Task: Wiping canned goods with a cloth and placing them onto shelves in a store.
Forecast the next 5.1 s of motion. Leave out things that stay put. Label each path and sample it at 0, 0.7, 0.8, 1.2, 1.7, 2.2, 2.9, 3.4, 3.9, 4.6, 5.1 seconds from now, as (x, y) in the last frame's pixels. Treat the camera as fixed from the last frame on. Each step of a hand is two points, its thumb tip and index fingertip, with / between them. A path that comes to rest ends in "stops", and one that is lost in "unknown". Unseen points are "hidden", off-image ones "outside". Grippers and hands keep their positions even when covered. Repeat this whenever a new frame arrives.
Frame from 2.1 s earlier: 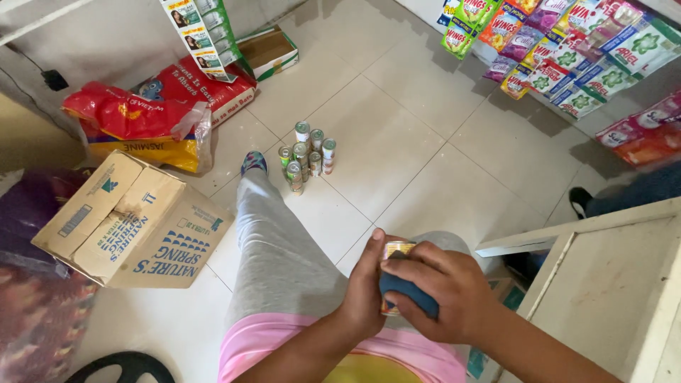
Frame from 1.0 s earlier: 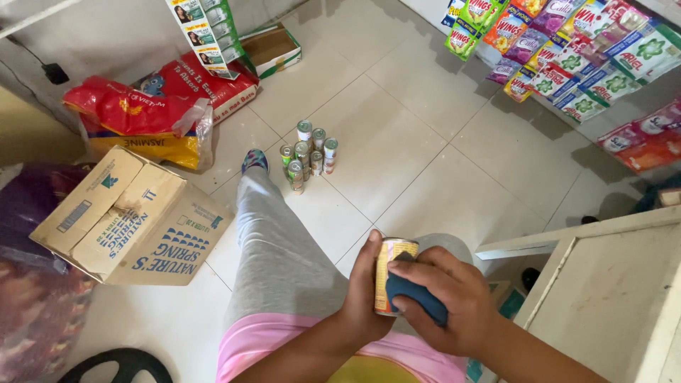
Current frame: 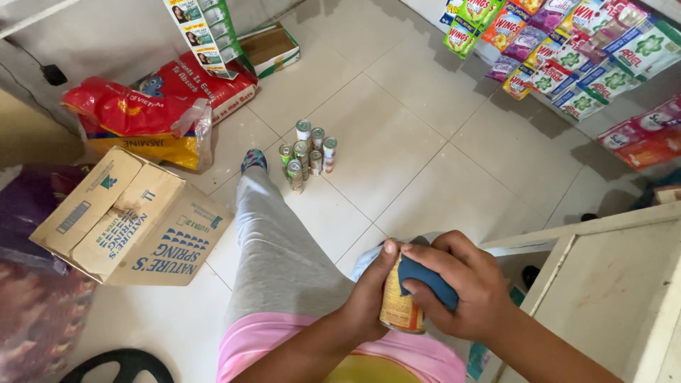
yellow and red Vienna sausage can: (402, 292) (385, 264) (386, 264) (390, 266) (392, 271) (402, 290) (394, 269) (401, 292) (389, 269) stops
blue cloth: (428, 279) (398, 307) (398, 308) (412, 306) (414, 298) (424, 273) (402, 314) (428, 273) (402, 298) (423, 299) (409, 312)
left hand: (387, 239)/(422, 258) (357, 224)/(406, 234) (358, 225)/(407, 234) (361, 222)/(414, 249) (366, 227)/(409, 249) (384, 236)/(421, 246) (367, 230)/(407, 238) (388, 239)/(420, 249) (362, 227)/(399, 242) (365, 233)/(416, 234) (364, 229)/(411, 238)
right hand: (410, 283)/(412, 246) (378, 324)/(379, 284) (379, 323)/(380, 286) (389, 319)/(394, 280) (399, 307)/(393, 272) (408, 274)/(407, 240) (387, 325)/(383, 289) (411, 274)/(413, 239) (386, 308)/(386, 270) (396, 314)/(402, 270) (391, 329)/(390, 284)

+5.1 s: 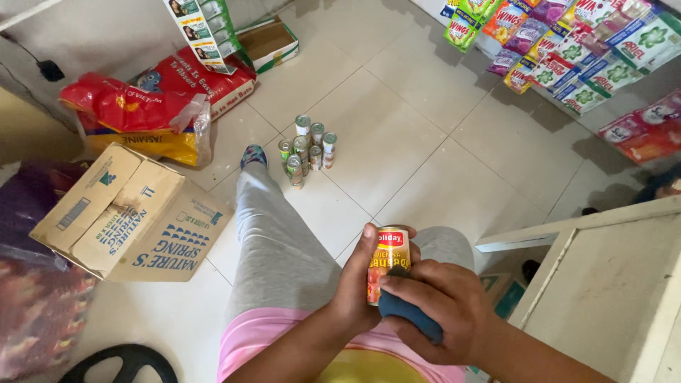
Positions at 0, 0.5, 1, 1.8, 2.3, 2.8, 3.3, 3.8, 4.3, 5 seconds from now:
yellow and red Vienna sausage can: (389, 266) (407, 286) (379, 248) (388, 261) (391, 255) (396, 269) (399, 279) (388, 262) (391, 269) (397, 265)
blue cloth: (409, 309) (434, 267) (470, 259) (443, 278) (438, 260) (437, 266) (432, 278) (429, 275) (422, 273) (414, 318)
left hand: (363, 225)/(411, 235) (378, 242)/(418, 239) (418, 261)/(389, 220) (403, 245)/(393, 227) (396, 246)/(395, 220) (406, 268)/(407, 241) (417, 282)/(416, 247) (402, 261)/(397, 232) (401, 279)/(406, 244) (403, 264)/(405, 241)
right hand: (390, 326)/(390, 281) (415, 268)/(419, 233) (474, 268)/(463, 225) (427, 284)/(432, 252) (422, 273)/(427, 250) (428, 276)/(426, 243) (427, 282)/(421, 251) (419, 287)/(418, 251) (430, 277)/(414, 246) (416, 325)/(398, 291)

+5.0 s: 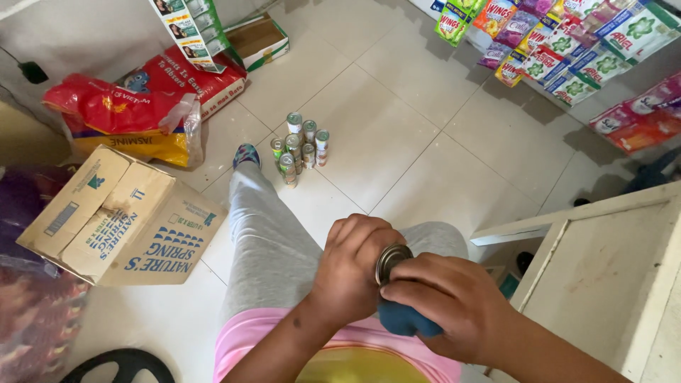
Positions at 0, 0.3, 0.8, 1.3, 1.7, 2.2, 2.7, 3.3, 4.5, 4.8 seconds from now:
blue cloth: (408, 318) (412, 309) (430, 269) (430, 272) (429, 267) (429, 264) (445, 259) (417, 286) (414, 290) (449, 252)
left hand: (396, 263)/(398, 240) (396, 258)/(388, 232) (398, 258)/(392, 233) (412, 282)/(412, 242) (406, 259)/(394, 233) (397, 255)/(387, 226) (403, 259)/(396, 233) (401, 255)/(397, 230) (404, 258)/(400, 233) (407, 270)/(403, 234)
right hand: (410, 325)/(391, 291) (418, 319)/(395, 285) (434, 278)/(414, 246) (434, 278)/(414, 243) (428, 282)/(421, 248) (421, 275)/(417, 241) (441, 269)/(430, 237) (416, 301)/(406, 266) (417, 305)/(400, 273) (446, 267)/(431, 230)

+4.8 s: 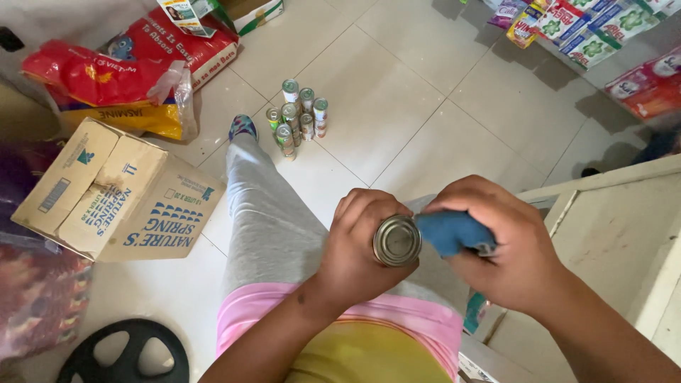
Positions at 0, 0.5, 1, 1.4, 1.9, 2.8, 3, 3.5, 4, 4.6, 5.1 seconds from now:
yellow and red Vienna sausage can: (395, 242) (396, 247) (395, 247) (389, 238) (396, 279) (392, 240) (391, 241) (389, 242) (392, 238) (388, 235) (388, 246)
blue cloth: (454, 232) (469, 228) (436, 248) (436, 244) (428, 283) (413, 271) (414, 268) (413, 267) (405, 271) (402, 258) (414, 242)
left hand: (409, 250)/(404, 213) (413, 253)/(405, 216) (418, 257)/(411, 218) (410, 237)/(397, 207) (419, 299)/(432, 260) (409, 247)/(403, 218) (414, 256)/(409, 224) (403, 244)/(399, 217) (408, 255)/(402, 220) (400, 249)/(396, 217) (407, 251)/(395, 214)
right hand: (451, 247)/(435, 209) (458, 244)/(446, 204) (441, 259)/(421, 221) (430, 256)/(428, 221) (422, 290)/(411, 260) (417, 286)/(406, 252) (419, 276)/(403, 239) (418, 280)/(406, 245) (400, 286)/(401, 253) (401, 273)/(391, 234) (413, 256)/(403, 218)

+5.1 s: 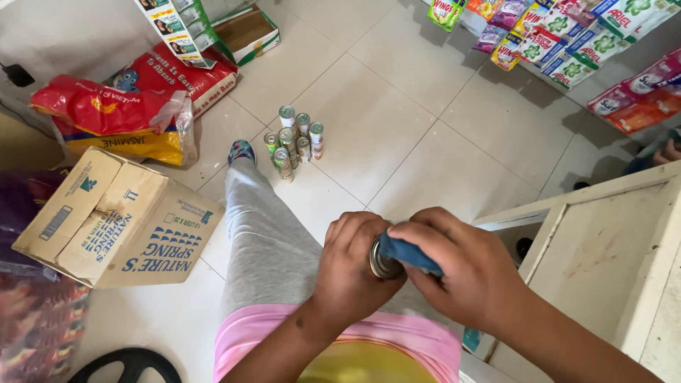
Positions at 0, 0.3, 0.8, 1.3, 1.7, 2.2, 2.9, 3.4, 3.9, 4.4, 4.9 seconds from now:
blue cloth: (409, 253) (393, 283) (405, 255) (402, 268) (394, 283) (403, 261) (408, 284) (412, 248) (406, 255) (391, 298) (409, 274)
right hand: (408, 267)/(397, 230) (399, 299)/(383, 259) (402, 267)/(395, 231) (401, 276)/(388, 243) (398, 298)/(383, 259) (405, 270)/(390, 237) (415, 304)/(389, 269) (414, 256)/(401, 226) (402, 257)/(396, 230) (388, 309)/(376, 279) (411, 283)/(393, 255)

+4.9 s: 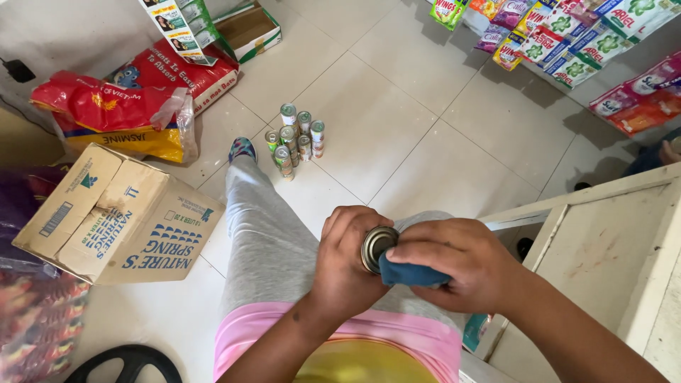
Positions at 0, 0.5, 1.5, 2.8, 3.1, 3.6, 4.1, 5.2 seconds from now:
yellow and red Vienna sausage can: (378, 250) (384, 258) (371, 237) (363, 221) (360, 216) (359, 219) (357, 216) (352, 214)
blue cloth: (412, 273) (410, 255) (435, 215) (400, 237) (377, 268) (400, 236) (381, 253) (400, 237)
left hand: (398, 251)/(384, 223) (404, 261)/(391, 227) (385, 232)/(380, 210) (348, 200)/(377, 211) (337, 195)/(377, 212) (337, 200)/(367, 205) (327, 195)/(371, 208) (326, 192)/(363, 201)
right hand: (413, 283)/(396, 255) (410, 258)/(397, 230) (423, 218)/(424, 192) (393, 240)/(395, 217) (374, 278)/(371, 255) (395, 236)/(396, 216) (374, 266)/(369, 246) (387, 239)/(391, 218)

